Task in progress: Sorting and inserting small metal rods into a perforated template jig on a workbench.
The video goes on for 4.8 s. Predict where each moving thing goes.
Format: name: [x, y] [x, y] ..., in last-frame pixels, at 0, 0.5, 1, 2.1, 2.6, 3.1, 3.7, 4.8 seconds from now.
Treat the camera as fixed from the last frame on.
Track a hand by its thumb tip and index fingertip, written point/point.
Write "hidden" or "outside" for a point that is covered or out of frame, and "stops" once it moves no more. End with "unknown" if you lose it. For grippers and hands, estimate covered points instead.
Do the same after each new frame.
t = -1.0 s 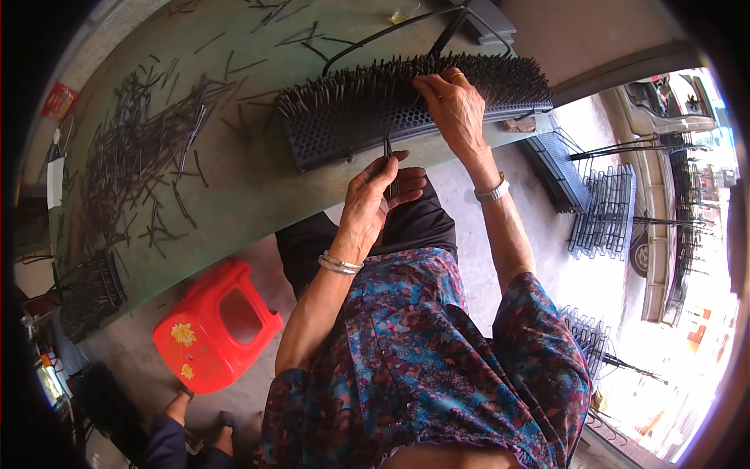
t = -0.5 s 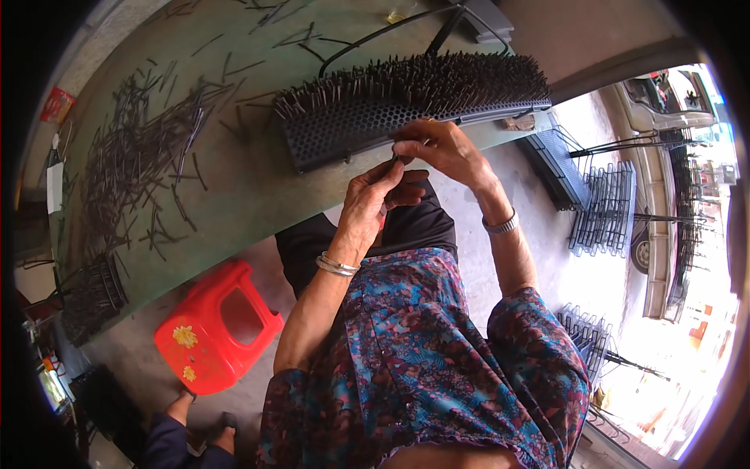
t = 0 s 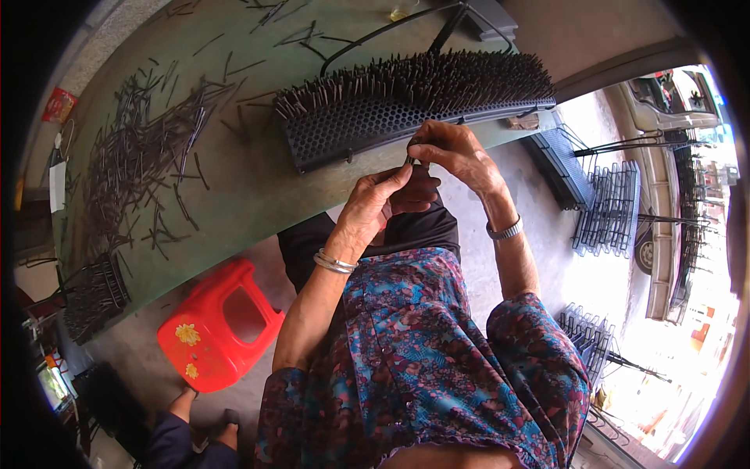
small bunch of dark metal rods: [409, 164] [415, 163] [418, 167] [422, 162] [423, 161] [459, 122] [458, 121] hidden
left hand: [407, 163]/[425, 171] [413, 167]/[427, 177] [410, 161]/[428, 174] [418, 174]/[427, 170] [421, 174]/[428, 168] [404, 163]/[411, 167] [384, 188]/[394, 188] [380, 199]/[390, 200]
right hand: [413, 150]/[416, 151] [421, 150]/[417, 148] [431, 147]/[427, 145] [435, 149]/[433, 148] [436, 148]/[433, 144] [463, 102]/[465, 99] [457, 95]/[459, 92] [435, 97]/[435, 93]

